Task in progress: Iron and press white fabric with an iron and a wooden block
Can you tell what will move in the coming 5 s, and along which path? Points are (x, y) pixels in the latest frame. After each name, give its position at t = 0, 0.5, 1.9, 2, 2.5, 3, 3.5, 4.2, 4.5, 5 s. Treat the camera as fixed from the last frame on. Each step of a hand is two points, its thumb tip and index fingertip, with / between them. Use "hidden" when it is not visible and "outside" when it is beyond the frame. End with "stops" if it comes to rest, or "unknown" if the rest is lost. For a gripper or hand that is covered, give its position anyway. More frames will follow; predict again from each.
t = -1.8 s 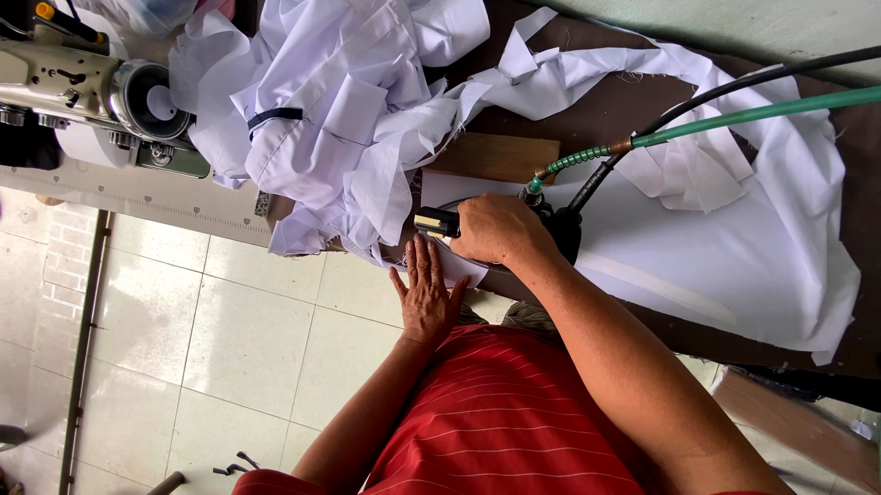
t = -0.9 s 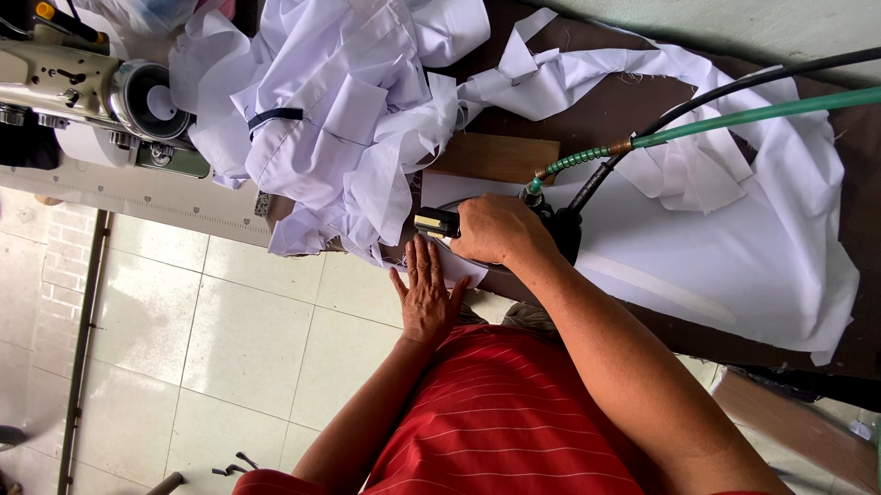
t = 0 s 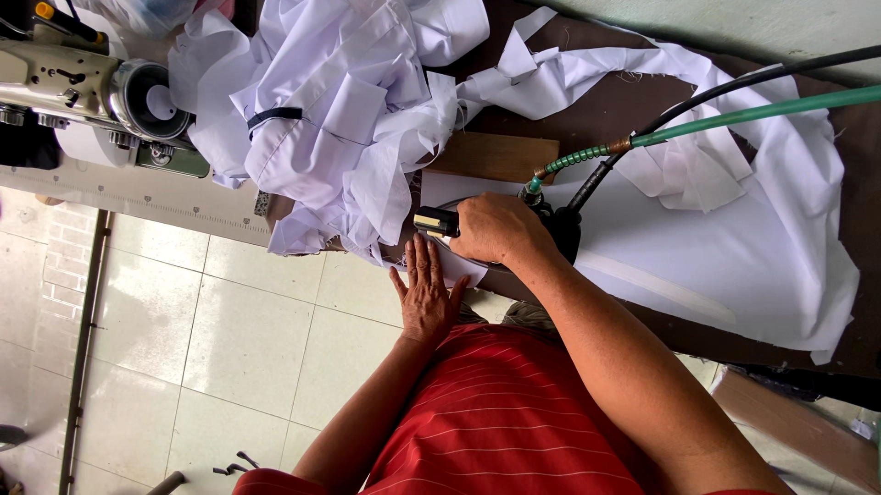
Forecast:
steam iron with black handle: (496, 234) (495, 234) (495, 232) (495, 232) (496, 233) (495, 233) (495, 233) (494, 233) (512, 232) (622, 260)
left hand: (470, 279)/(431, 243) (470, 279)/(431, 243) (470, 280)/(431, 243) (470, 280)/(431, 243) (470, 280)/(432, 243) (469, 279)/(431, 243) (470, 279)/(431, 243) (463, 279)/(433, 245) (432, 248)/(430, 226) (495, 191)/(509, 139)
right hand: (457, 244)/(471, 233) (458, 243)/(471, 233) (457, 243)/(470, 234) (457, 243)/(470, 234) (460, 241)/(471, 231) (458, 244)/(470, 232) (458, 242)/(471, 233) (458, 245)/(470, 233) (475, 236)/(490, 237) (588, 256)/(592, 263)

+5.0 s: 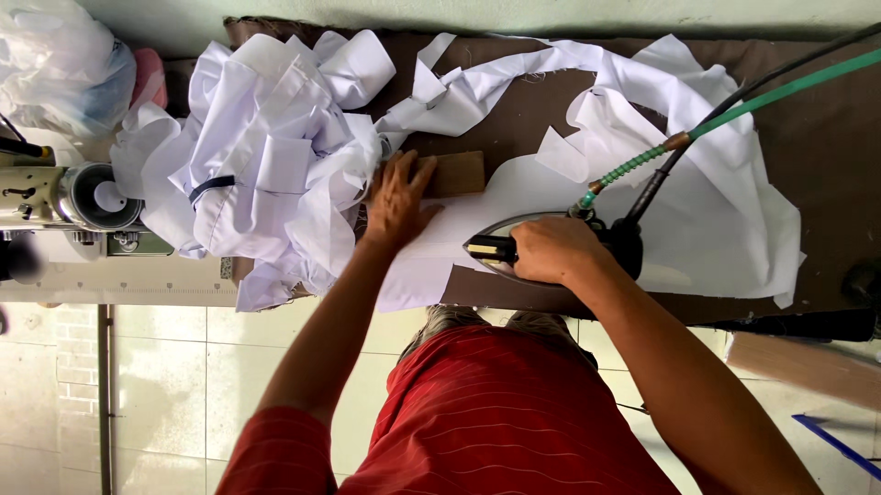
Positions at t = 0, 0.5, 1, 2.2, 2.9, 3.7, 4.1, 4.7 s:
steam iron with black handle: (553, 249) (615, 256) (626, 257) (616, 261) (724, 284) (678, 266) (668, 266) (668, 265)
rectangular wooden block: (431, 176) (459, 221) (443, 240) (470, 249) (561, 254) (471, 223) (433, 193) (433, 193)
left hand: (437, 208)/(434, 157) (469, 247)/(473, 202) (454, 266)/(456, 223) (474, 273)/(489, 239) (557, 280)/(586, 245) (473, 249)/(484, 210) (485, 249)/(489, 243) (526, 253)/(524, 255)
right hand: (520, 252)/(528, 258) (571, 265)/(593, 267) (581, 267)/(604, 271) (587, 240)/(596, 236) (701, 251)/(708, 262) (633, 270)/(654, 278) (622, 276)/(643, 279) (623, 272)/(642, 278)

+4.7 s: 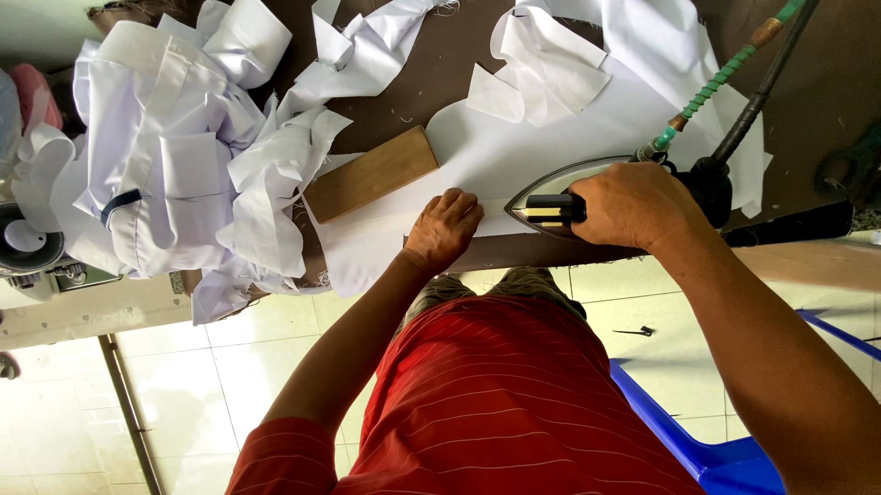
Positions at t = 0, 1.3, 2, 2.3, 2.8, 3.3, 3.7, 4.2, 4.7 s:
steam iron with black handle: (619, 201) (420, 217) (381, 221) (379, 223) (465, 213) (629, 206) (656, 204) (634, 201) (552, 196)
left hand: (477, 212)/(475, 215) (391, 272)/(345, 249) (394, 277)/(344, 252) (393, 275)/(345, 252) (423, 272)/(378, 237) (508, 257)/(477, 211) (512, 252)/(478, 207) (431, 239)/(390, 208) (428, 240)/(383, 212)
right hand: (574, 217)/(595, 219) (385, 225)/(404, 233) (350, 228)/(366, 239) (349, 232)/(365, 241) (430, 224)/(450, 232) (588, 207)/(595, 207) (604, 215)/(620, 202) (604, 216)/(632, 213) (518, 234)/(553, 210)

